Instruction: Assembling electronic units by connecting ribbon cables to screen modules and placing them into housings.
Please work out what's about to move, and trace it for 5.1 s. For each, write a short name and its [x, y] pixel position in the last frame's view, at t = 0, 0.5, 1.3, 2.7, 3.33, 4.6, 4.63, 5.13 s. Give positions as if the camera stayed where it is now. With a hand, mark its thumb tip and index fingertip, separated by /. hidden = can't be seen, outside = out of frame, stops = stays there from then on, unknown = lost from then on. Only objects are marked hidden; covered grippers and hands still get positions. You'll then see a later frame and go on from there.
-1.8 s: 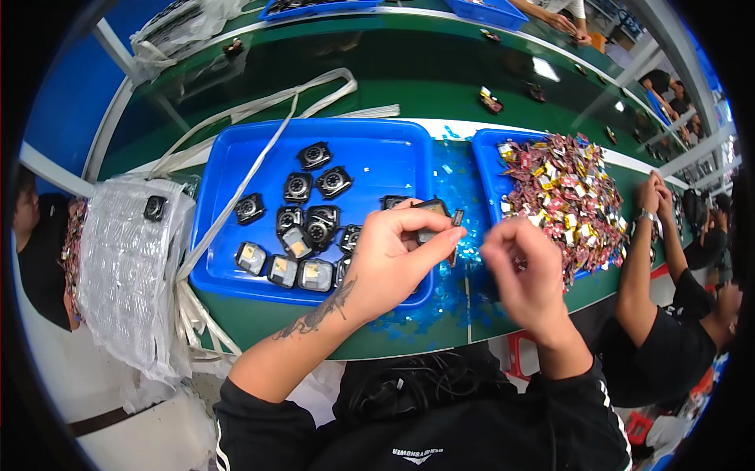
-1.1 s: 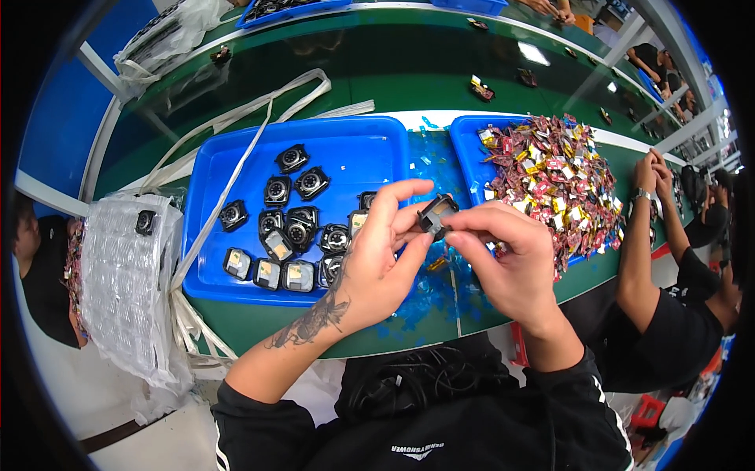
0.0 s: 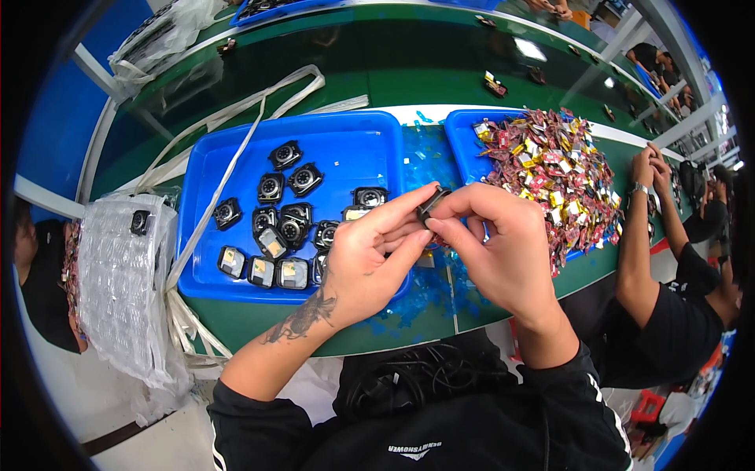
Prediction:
black watch housing with screen: [433, 206] [445, 209] [449, 208] [422, 215] [458, 79] stops
red circuit board with battery: [429, 250] [450, 245] [458, 246] [424, 223] [452, 71] stops
black watch housing with screen: hidden hidden hidden hidden [341, 160] [429, 243] [427, 239] [398, 207]
red circuit board with battery: hidden hidden hidden hidden hidden [442, 205] [439, 206] [434, 248]
left hand: [426, 237]/[432, 186] [419, 226]/[409, 165] [426, 249]/[442, 213] [428, 234]/[411, 173] [331, 158]/[334, 142] [432, 254]/[454, 240] [428, 251]/[449, 238] [434, 247]/[432, 231]
right hand: [441, 223]/[446, 217] [464, 221]/[482, 205] [464, 244]/[463, 232] [442, 227]/[450, 184] [454, 75]/[460, 66] [456, 221]/[454, 225] [456, 221]/[454, 224] [458, 219]/[456, 202]

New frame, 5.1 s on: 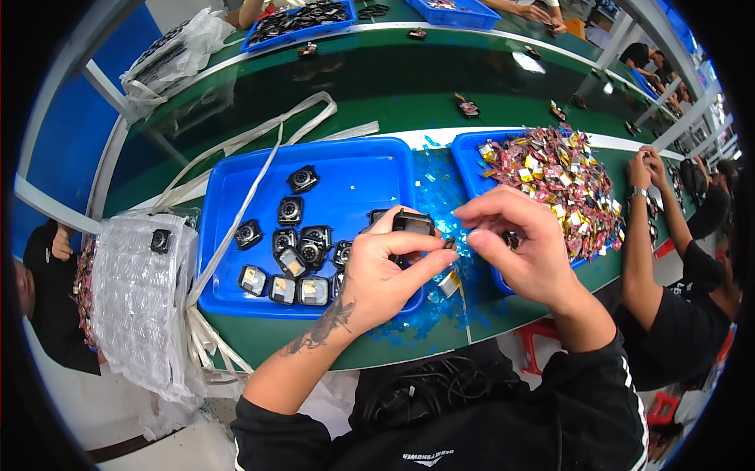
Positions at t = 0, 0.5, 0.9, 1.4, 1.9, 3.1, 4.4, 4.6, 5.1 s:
black watch housing with screen: [413, 225] [417, 234] [415, 227] [423, 238] [426, 238] [433, 218] [433, 209] [430, 223] [435, 236]
red circuit board with battery: [447, 261] [459, 256] [457, 263] [448, 284] [449, 286] [443, 258] [454, 243] [444, 256] [461, 254]
left hand: [447, 260]/[445, 246] [451, 268]/[446, 253] [448, 264]/[442, 252] [451, 275]/[445, 272] [450, 284]/[444, 276] [431, 246]/[432, 195] [433, 253]/[450, 223] [436, 254]/[448, 229] [444, 256]/[452, 240]
right hand: [469, 234]/[466, 219] [456, 245]/[454, 252] [462, 243]/[457, 245] [471, 251]/[468, 251] [474, 267]/[468, 266] [445, 240]/[440, 224] [469, 248]/[466, 226] [458, 262]/[457, 254] [480, 246]/[477, 241]

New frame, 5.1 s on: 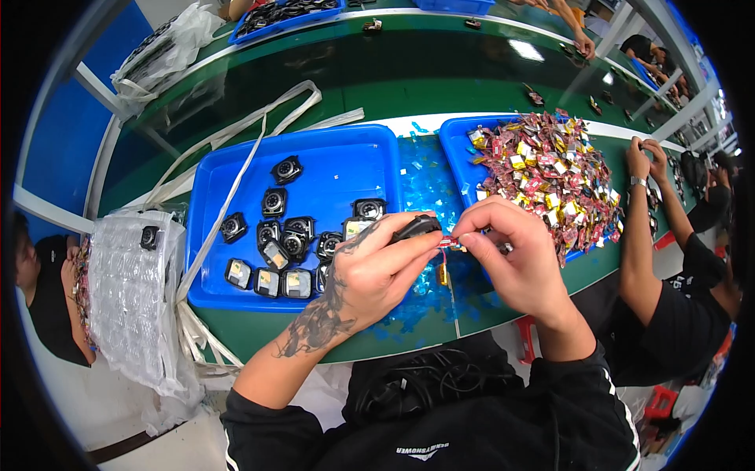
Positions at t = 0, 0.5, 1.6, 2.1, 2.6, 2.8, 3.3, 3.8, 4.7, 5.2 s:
black watch housing with screen: [418, 228] [423, 226] [416, 225] [417, 223] [426, 226] [420, 229] [415, 225] [402, 111] [492, 91] [492, 91]
red circuit board with battery: [446, 247] [440, 250] [425, 248] [425, 247] [433, 251] [431, 248] [413, 247] [398, 123] [487, 87] [487, 87]
black watch housing with screen: [287, 170] [287, 170] [287, 170] [287, 170] [287, 170] [287, 170] [287, 170] [287, 170] [310, 183] [360, 171]
left hand: [428, 249]/[436, 233] [429, 258]/[437, 245] [418, 239]/[408, 181] [416, 236]/[404, 180] [426, 248]/[409, 185] [434, 256]/[410, 187] [429, 246]/[419, 206] [381, 202]/[354, 157] [318, 200]/[304, 176] [348, 170]/[369, 156]
right hand: [466, 239]/[462, 233] [458, 259]/[461, 243] [452, 238]/[454, 226] [446, 236]/[451, 230] [446, 238]/[461, 221] [440, 246]/[452, 215] [441, 234]/[446, 211] [419, 115]/[423, 112] [475, 113]/[474, 109] [481, 150]/[483, 139]

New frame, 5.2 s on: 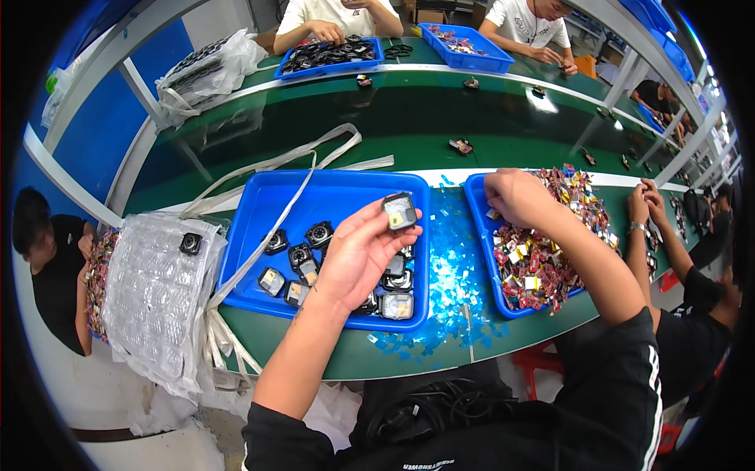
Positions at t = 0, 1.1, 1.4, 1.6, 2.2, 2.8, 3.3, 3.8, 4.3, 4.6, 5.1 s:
black watch housing with screen: [400, 212] [436, 280] [432, 280] [429, 281] [441, 273] [454, 270] [440, 254] [461, 253] [459, 254] [465, 262] [452, 246]
red circuit board with battery: hidden [468, 275] [457, 281] [454, 288] [473, 274] [469, 288] [468, 286] [458, 286] [465, 286] [466, 294] [452, 275]
left hand: [386, 211]/[402, 201] [458, 291]/[460, 277] [452, 282]/[454, 275] [451, 282]/[454, 276] [442, 272]/[435, 238] [451, 280]/[451, 241] [418, 253]/[428, 237] [446, 279]/[450, 244] [446, 282]/[445, 248] [444, 286]/[443, 251] [433, 265]/[437, 232]
right hand: [494, 201]/[495, 191] [472, 268]/[476, 260] [464, 270]/[472, 264] [467, 277]/[470, 275] [493, 265]/[490, 253] [464, 270]/[462, 258] [464, 280]/[458, 269] [462, 273]/[465, 264] [459, 273]/[463, 270] [462, 278]/[482, 275] [451, 295]/[456, 274]

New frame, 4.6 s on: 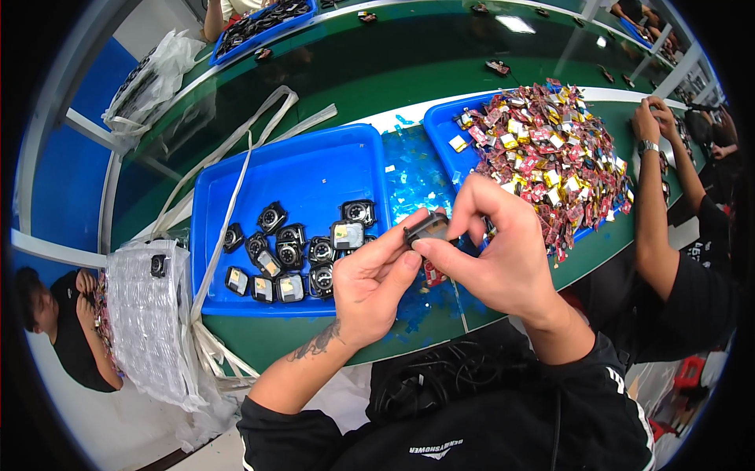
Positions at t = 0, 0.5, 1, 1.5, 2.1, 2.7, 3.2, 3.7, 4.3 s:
black watch housing with screen: [427, 228] [394, 216] [418, 252] [418, 230] [409, 232] [402, 90] [427, 76] stops
red circuit board with battery: [433, 272] [405, 252] [427, 276] [425, 255] [415, 257] [397, 95] [422, 79] stops
black watch housing with screen: [357, 212] [357, 212] [357, 212] [357, 212] [357, 212] [361, 220] [390, 222] [401, 225] [367, 224]
left hand: [414, 256]/[410, 209] [395, 233]/[393, 190] [426, 273]/[434, 253] [431, 254]/[437, 216] [421, 246]/[409, 195] [365, 230]/[348, 211] [371, 233]/[375, 232] [386, 226]/[396, 217] [368, 220]/[360, 203]
right hand: [436, 243]/[459, 236] [426, 265]/[428, 238] [455, 254]/[459, 250] [442, 246]/[461, 220] [433, 241]/[442, 197] [403, 91]/[409, 72] [397, 225]/[379, 219] [403, 248]/[393, 217] [586, 145]/[587, 136]

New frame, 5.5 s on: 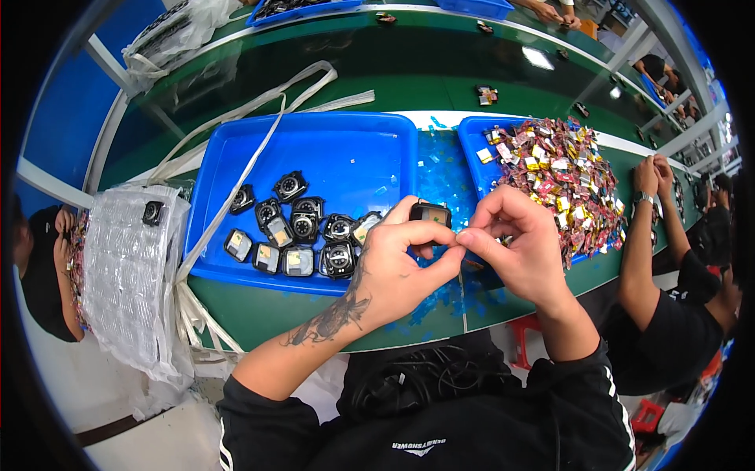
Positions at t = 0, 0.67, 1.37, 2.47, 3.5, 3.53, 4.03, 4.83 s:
black watch housing with screen: [431, 218] [430, 220] [447, 212] [454, 216] [452, 227] [452, 224] [454, 220] [438, 90]
red circuit board with battery: [467, 257] [469, 257] [455, 241] [454, 253] [464, 242] [464, 238] [465, 237] [429, 90]
left hand: [458, 256]/[456, 242] [456, 252]/[457, 245] [439, 232]/[445, 182] [444, 241]/[451, 196] [454, 254]/[464, 240] [455, 255]/[466, 238] [453, 245]/[458, 193] [320, 225]/[302, 192]
right hand: [461, 234]/[476, 229] [477, 234]/[469, 216] [463, 226]/[464, 209] [453, 222]/[481, 209] [473, 247]/[482, 235] [471, 247]/[482, 233] [465, 243]/[482, 205] [431, 101]/[442, 81]

